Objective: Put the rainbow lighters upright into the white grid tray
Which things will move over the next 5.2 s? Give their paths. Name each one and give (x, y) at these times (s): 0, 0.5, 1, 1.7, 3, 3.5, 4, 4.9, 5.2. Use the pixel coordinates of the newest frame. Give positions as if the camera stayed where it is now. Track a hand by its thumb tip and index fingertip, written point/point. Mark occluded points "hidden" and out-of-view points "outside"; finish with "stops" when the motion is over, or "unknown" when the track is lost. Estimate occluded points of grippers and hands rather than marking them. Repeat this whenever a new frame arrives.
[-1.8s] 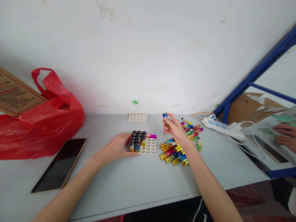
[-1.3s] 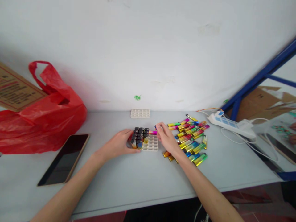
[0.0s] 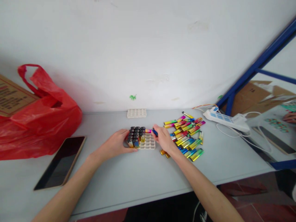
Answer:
blue and gold lighter: (155, 133) (147, 139) (141, 140) (142, 140) (142, 140) (142, 140) (142, 140) hidden hidden
red and gold lighter: hidden hidden hidden (180, 124) (164, 125) (162, 129) (158, 129) (142, 142) (142, 142)
right hand: (153, 123)/(155, 138) (143, 139)/(147, 140) (139, 143)/(145, 143) (179, 122)/(177, 121) (162, 119)/(163, 128) (156, 126)/(161, 135) (152, 128)/(154, 133) (152, 132)/(155, 138) (169, 121)/(165, 118)

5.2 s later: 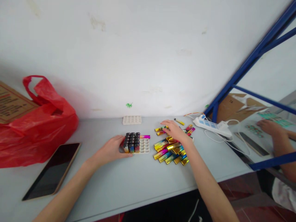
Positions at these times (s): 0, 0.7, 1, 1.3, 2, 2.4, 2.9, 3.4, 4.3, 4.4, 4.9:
white grid tray holding lighters: (136, 145) (134, 147) (133, 148) (133, 147) (133, 148) (134, 147) (134, 148) (133, 146) (133, 147) (133, 147) (138, 138)
red and gold lighter: (137, 149) (133, 152) (131, 153) (130, 152) (131, 153) (131, 152) (131, 152) (132, 151) (131, 151) (131, 151) (137, 141)
green and gold lighter: (160, 129) (153, 124) (155, 131) (156, 131) (156, 133) (153, 131) (144, 138) (141, 138) (140, 139) (140, 139) (144, 131)
magenta and gold lighter: (145, 136) (145, 136) (145, 136) (145, 136) (145, 136) (145, 136) (145, 136) (149, 134) (157, 129) (159, 126) (162, 131)
right hand: (163, 128)/(159, 126) (152, 123)/(152, 124) (152, 126)/(150, 132) (149, 127)/(155, 137) (150, 130)/(156, 139) (148, 131)/(149, 136) (143, 137)/(148, 142) (139, 142)/(142, 142) (154, 123)/(154, 126) (154, 123)/(154, 127) (153, 129)/(158, 137)

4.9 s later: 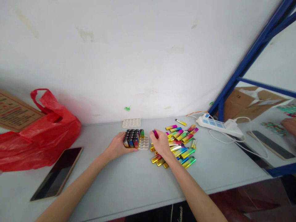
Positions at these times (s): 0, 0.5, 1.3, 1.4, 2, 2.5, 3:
magenta and gold lighter: (155, 134) (154, 132) (143, 138) stops
right hand: (150, 131)/(155, 139) (149, 131)/(152, 137) (142, 141)/(145, 140) (140, 140)/(144, 139) (178, 125)/(179, 128) (172, 134)/(179, 130) (173, 134)/(176, 124)

